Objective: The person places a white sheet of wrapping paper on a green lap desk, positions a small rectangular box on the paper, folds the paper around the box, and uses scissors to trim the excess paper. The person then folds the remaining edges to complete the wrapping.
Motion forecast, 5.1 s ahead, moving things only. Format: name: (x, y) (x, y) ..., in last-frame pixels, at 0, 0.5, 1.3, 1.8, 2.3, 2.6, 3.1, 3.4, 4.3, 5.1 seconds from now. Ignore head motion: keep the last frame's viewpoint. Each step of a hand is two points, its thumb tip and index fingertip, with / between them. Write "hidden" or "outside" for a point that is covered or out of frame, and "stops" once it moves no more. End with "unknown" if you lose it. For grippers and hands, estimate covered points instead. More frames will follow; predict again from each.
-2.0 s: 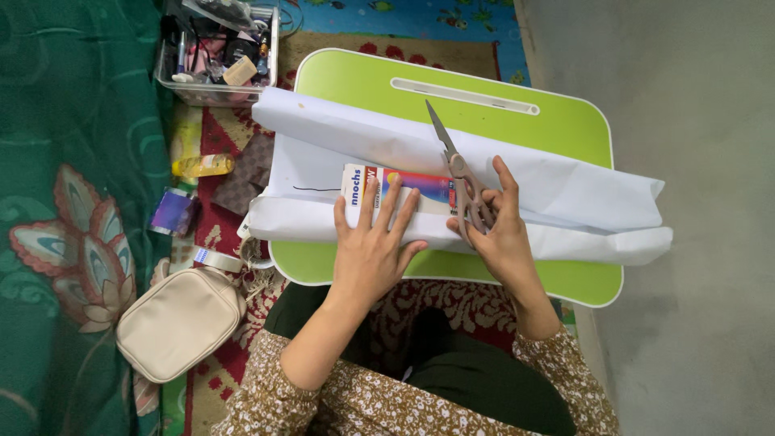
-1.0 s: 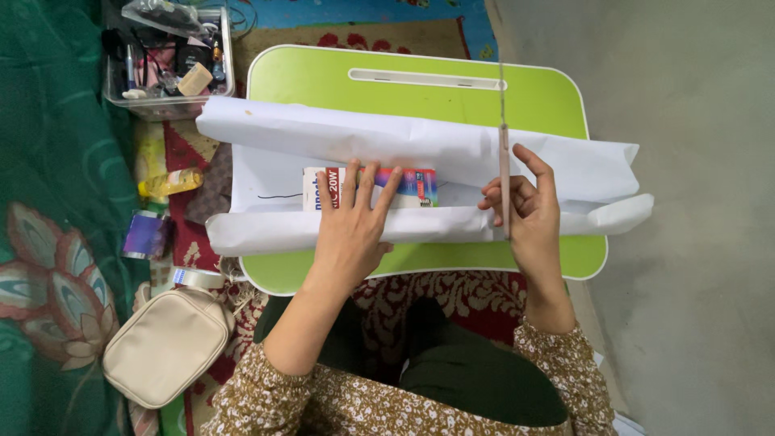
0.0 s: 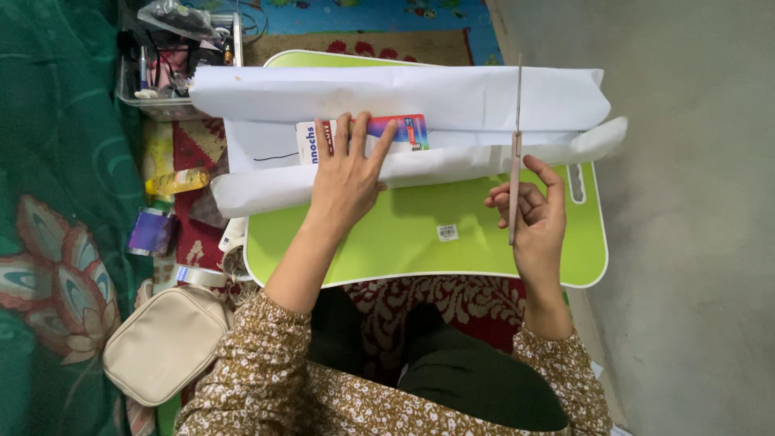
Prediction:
large white paper sheet: (409, 133) (409, 140) (413, 165) (418, 161) (411, 151) (418, 145) stops
colorful Hannochs light bulb box: (362, 139) (366, 167) (374, 201) (371, 191) (363, 173) (367, 171) (347, 173) (349, 172) (339, 168) (356, 174)
scissors with pinkish-beige handles: (517, 149) (511, 148) (486, 163) (482, 168) (476, 160) (464, 163) (462, 166) (460, 166) (463, 165) (454, 167)
left hand: (382, 190)/(392, 121) (378, 194)/(397, 154) (396, 243)/(387, 199) (402, 225)/(389, 167) (392, 215)/(383, 157) (420, 213)/(438, 171) (388, 201)/(419, 173) (393, 199)/(423, 170) (359, 207)/(250, 184) (328, 225)/(285, 149)
right hand: (499, 193)/(525, 161) (495, 193)/(520, 160) (482, 202)/(504, 170) (471, 204)/(492, 176) (467, 196)/(486, 171) (463, 200)/(483, 172) (463, 203)/(480, 174) (461, 203)/(478, 175) (461, 200)/(477, 174) (457, 205)/(473, 174)

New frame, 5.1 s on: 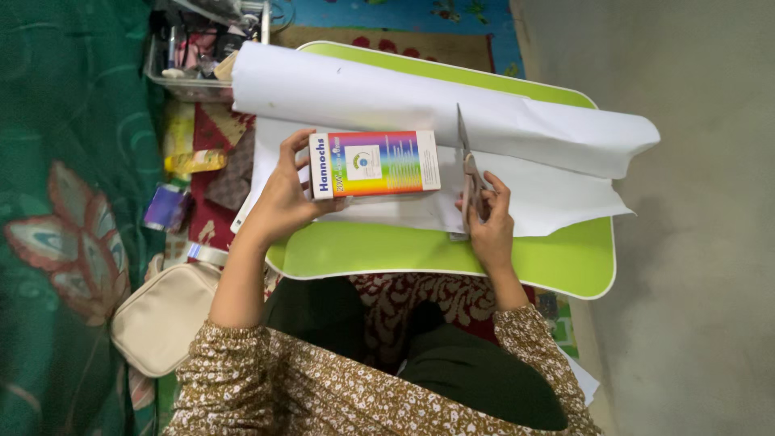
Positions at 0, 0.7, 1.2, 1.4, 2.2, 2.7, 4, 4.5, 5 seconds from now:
large white paper sheet: (438, 143) (438, 143) (438, 143) (438, 143) (438, 143) (429, 159) (427, 155) (438, 156) (437, 156)
colorful Hannochs light bulb box: (374, 163) (173, 169) (189, 208) (195, 205) (190, 196) stops
scissors with pinkish-beige handles: (469, 166) (422, 178) (413, 179) (413, 177) (444, 177) (462, 203) (455, 262) stops
left hand: (343, 209)/(309, 132) (218, 222)/(109, 217) (222, 241)/(144, 243) (226, 234)/(151, 234) (386, 227)/(382, 192) (376, 198)/(384, 162) (376, 201)/(386, 150) (405, 197)/(422, 183) (358, 128)/(411, 111)
right hand: (469, 203)/(487, 174) (458, 201)/(473, 174) (455, 201)/(469, 175) (455, 201)/(469, 174) (452, 204)/(472, 180) (459, 230)/(475, 204) (428, 243)/(429, 221) (449, 222)/(443, 212) (534, 224)/(531, 218)

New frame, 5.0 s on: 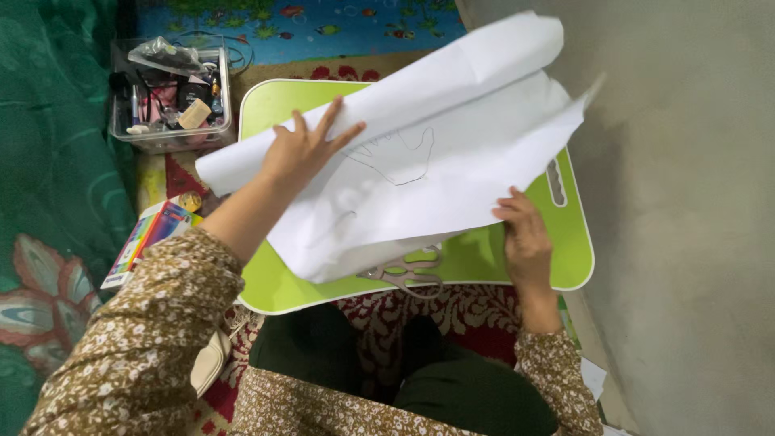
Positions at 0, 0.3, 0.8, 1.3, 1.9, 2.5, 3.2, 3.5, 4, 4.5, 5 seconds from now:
large white paper sheet: (400, 163) (421, 179) (424, 173) (422, 170) (420, 184) (401, 150) (396, 147) (390, 137) (387, 142) (382, 146) (393, 150)
left hand: (314, 149)/(362, 125) (312, 174)/(356, 131) (310, 161)/(353, 149) (299, 145)/(346, 141) (257, 191)/(267, 173) (256, 196)/(242, 194) (252, 148)/(266, 174) (273, 125)/(278, 123) (265, 140)/(251, 119) (254, 121)/(218, 88) (263, 132)/(247, 92)
right hand: (501, 216)/(497, 211) (515, 220)/(513, 212) (531, 208)/(529, 209) (530, 216)/(529, 213) (568, 208)/(574, 209) (542, 193)/(552, 202) (513, 167)/(536, 163) (504, 169)/(529, 160) (505, 167)/(532, 155) (505, 169)/(531, 157) (513, 123)/(525, 139)

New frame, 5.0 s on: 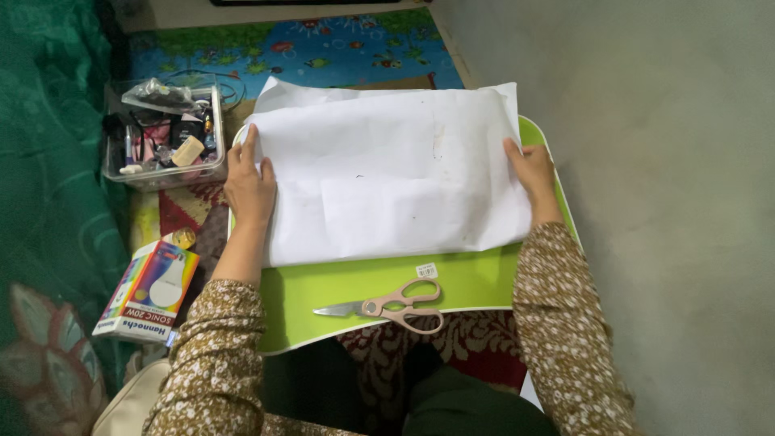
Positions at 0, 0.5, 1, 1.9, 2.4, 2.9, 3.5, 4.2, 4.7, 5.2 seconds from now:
large white paper sheet: (390, 176) (383, 177) (378, 178) (384, 220) (379, 211) (381, 215) (378, 213) (376, 217) (372, 218) (369, 230)
left hand: (265, 163)/(250, 126) (270, 157)/(235, 126) (252, 128)/(239, 138) (263, 176)/(243, 179) (256, 175)/(235, 146) (267, 164)/(248, 139) (269, 156)/(245, 137) (264, 140)/(250, 142) (257, 140)/(241, 138) (236, 150)/(227, 152)
right hand: (504, 147)/(516, 161) (497, 150)/(522, 151) (500, 150)/(519, 155) (510, 179)/(526, 173) (509, 166)/(521, 153) (496, 156)/(520, 155) (500, 149)/(513, 145) (502, 150)/(516, 146) (502, 151)/(517, 150) (495, 147)/(510, 147)

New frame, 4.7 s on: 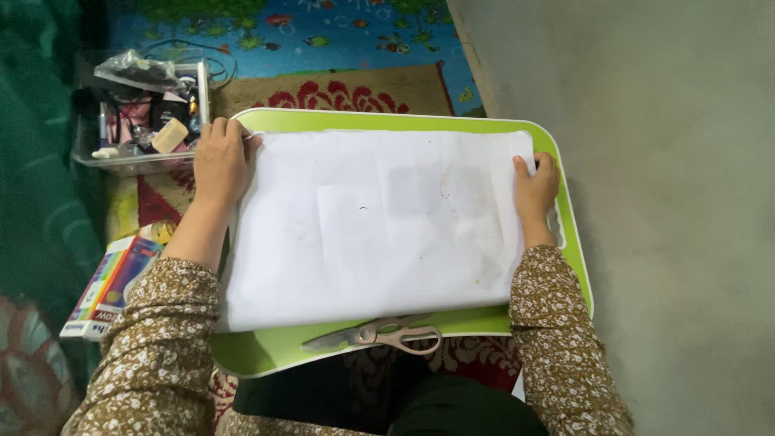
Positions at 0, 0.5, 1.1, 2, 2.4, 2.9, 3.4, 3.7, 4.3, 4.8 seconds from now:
large white paper sheet: (378, 225) (374, 239) (373, 242) (380, 230) stops
left hand: (259, 140)/(242, 137) (236, 151)/(226, 152) (232, 153)/(224, 163) (420, 220)/(409, 181) (399, 193)/(388, 162) (384, 185)/(369, 154) (380, 184)/(366, 153) (379, 186)/(365, 155) (414, 259)/(389, 223) (327, 274)/(304, 240)
right hand: (515, 160)/(531, 159) (509, 155)/(524, 156) (460, 153)/(464, 138) (408, 177)/(412, 144) (414, 176)/(414, 147) (415, 169)/(422, 140) (374, 230)/(389, 195) (379, 255)/(385, 215) (380, 254)/(388, 214) (384, 251)/(385, 214)

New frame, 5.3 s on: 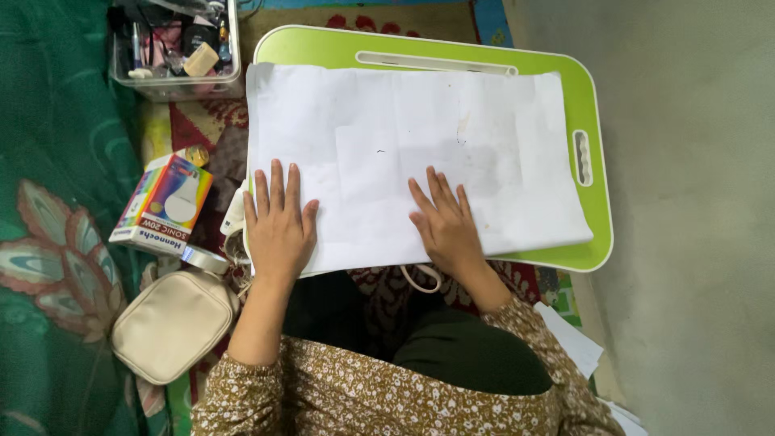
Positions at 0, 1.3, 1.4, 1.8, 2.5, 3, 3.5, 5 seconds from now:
large white paper sheet: (414, 166) (389, 133) (391, 128) (372, 114) (362, 107) (359, 112) (366, 111) (373, 125)
scissors with pinkish-beige handles: (411, 272) (411, 272) (411, 272) (386, 215) (385, 200) (396, 200) (397, 202) (491, 132)
left hand: (316, 204)/(291, 167) (386, 196)/(383, 164) (385, 194)/(382, 161) (375, 175)/(370, 143) (380, 177)/(364, 141) (377, 186)/(367, 148) (378, 186)/(369, 148) (408, 253)/(403, 213)
right hand: (413, 213)/(412, 181) (508, 163)/(522, 139) (510, 166)/(519, 144) (405, 238)/(405, 225) (413, 211)/(422, 190) (445, 211)/(446, 191) (430, 224)/(431, 198) (419, 236)/(416, 202)

